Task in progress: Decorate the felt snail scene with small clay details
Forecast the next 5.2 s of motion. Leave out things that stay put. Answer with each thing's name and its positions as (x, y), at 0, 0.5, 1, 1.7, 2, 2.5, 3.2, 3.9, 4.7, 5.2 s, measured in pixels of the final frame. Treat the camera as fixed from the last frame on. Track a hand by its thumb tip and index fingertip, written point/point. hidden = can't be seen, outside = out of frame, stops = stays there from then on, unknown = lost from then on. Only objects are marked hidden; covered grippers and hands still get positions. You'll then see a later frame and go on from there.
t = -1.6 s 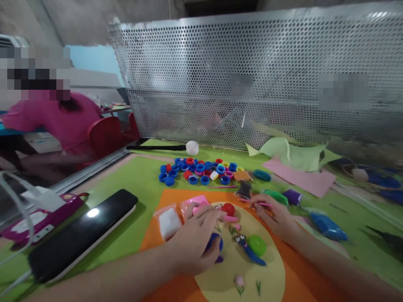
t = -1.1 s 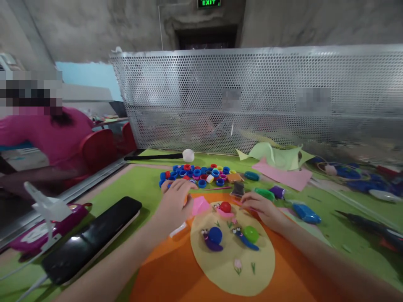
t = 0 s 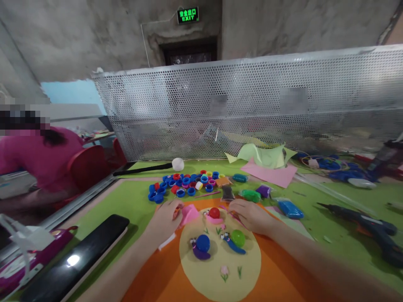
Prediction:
left hand: (184, 210)/(184, 208) (192, 227)/(203, 208) (188, 224)/(201, 205) (212, 254)/(212, 208) (214, 255)/(217, 210) (215, 255)/(216, 208) (216, 257)/(216, 209) (215, 254)/(212, 207) (219, 257)/(213, 208) (220, 256)/(211, 207)

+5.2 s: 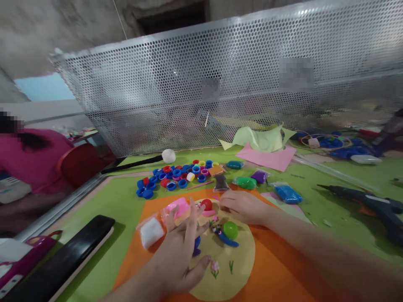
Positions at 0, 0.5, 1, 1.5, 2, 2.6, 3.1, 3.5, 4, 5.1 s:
bag of white clay: (151, 232) (150, 235) (148, 238) (158, 235) (156, 226) (156, 226) (144, 225) stops
left hand: (208, 254)/(196, 203) (173, 221)/(154, 182) (137, 242)/(153, 233) (155, 256)/(161, 216) (154, 240)/(157, 202) (145, 216)/(153, 196) unknown

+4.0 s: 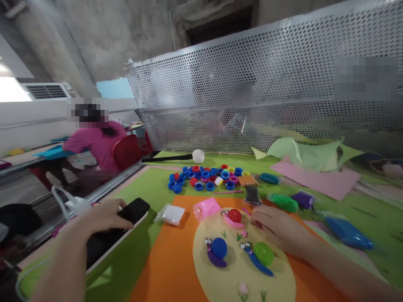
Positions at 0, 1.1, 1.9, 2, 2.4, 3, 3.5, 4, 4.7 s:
bag of white clay: (172, 215) (172, 215) (173, 216) (172, 216) (166, 218) (178, 209) (187, 205) (184, 201) (183, 197)
bag of green clay: (283, 202) (283, 202) (283, 202) (283, 202) (283, 202) (283, 202) (277, 200) (271, 197) (270, 197)
left hand: (130, 216)/(127, 212) (130, 209)/(128, 205) (167, 224)/(185, 201) (167, 225)/(183, 198) (159, 226)/(169, 198) (170, 211)/(172, 202) (179, 210)/(181, 203) (173, 205)/(185, 194) (177, 197)/(175, 202)
right hand: (257, 220)/(254, 228) (259, 220)/(255, 230) (259, 220)/(254, 228) (260, 220)/(254, 227) (260, 220)/(254, 227) (269, 206)/(258, 199) (270, 203)/(263, 197) (277, 205)/(269, 194) (276, 202)/(272, 190)

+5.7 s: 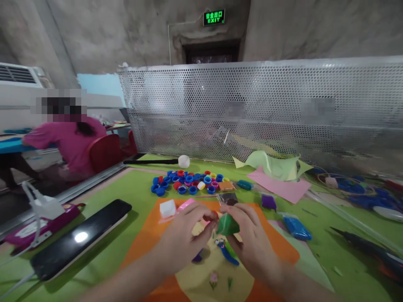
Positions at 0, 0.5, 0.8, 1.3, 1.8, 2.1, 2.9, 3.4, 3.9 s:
bag of green clay: (227, 225) (209, 233) (207, 234) (207, 235) (209, 235) (210, 236) (213, 238) (220, 225) (240, 204)
left hand: (211, 222)/(215, 224) (206, 235)/(210, 233) (204, 230)/(206, 235) (203, 230)/(208, 230) (205, 231)/(211, 232) (207, 232)/(211, 231) (202, 235)/(209, 240) (193, 217)/(199, 218) (205, 224)/(207, 215)
right hand: (230, 226)/(223, 209) (225, 235)/(213, 223) (225, 237)/(214, 226) (225, 238)/(214, 222) (225, 240)/(214, 223) (224, 240)/(212, 222) (222, 243)/(207, 225) (227, 233)/(216, 211) (238, 208)/(238, 195)

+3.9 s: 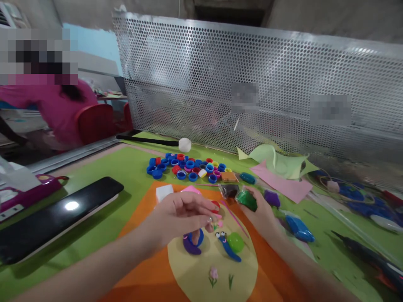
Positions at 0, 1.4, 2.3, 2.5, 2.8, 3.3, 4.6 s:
small piece of green clay: (211, 220) (223, 240) (227, 243) (227, 245) (228, 247) hidden (231, 246)
left hand: (213, 221)/(216, 211) (224, 259)/(229, 201) (225, 266)/(221, 196) (230, 283)/(229, 207) (228, 243)/(221, 198) (235, 297)/(232, 210) (222, 230)/(212, 206)
right hand: (242, 203)/(243, 189) (226, 230)/(227, 207) (228, 236)/(230, 202) (225, 241)/(227, 203) (231, 238)/(233, 199) (225, 255)/(221, 211) (228, 237)/(232, 204)

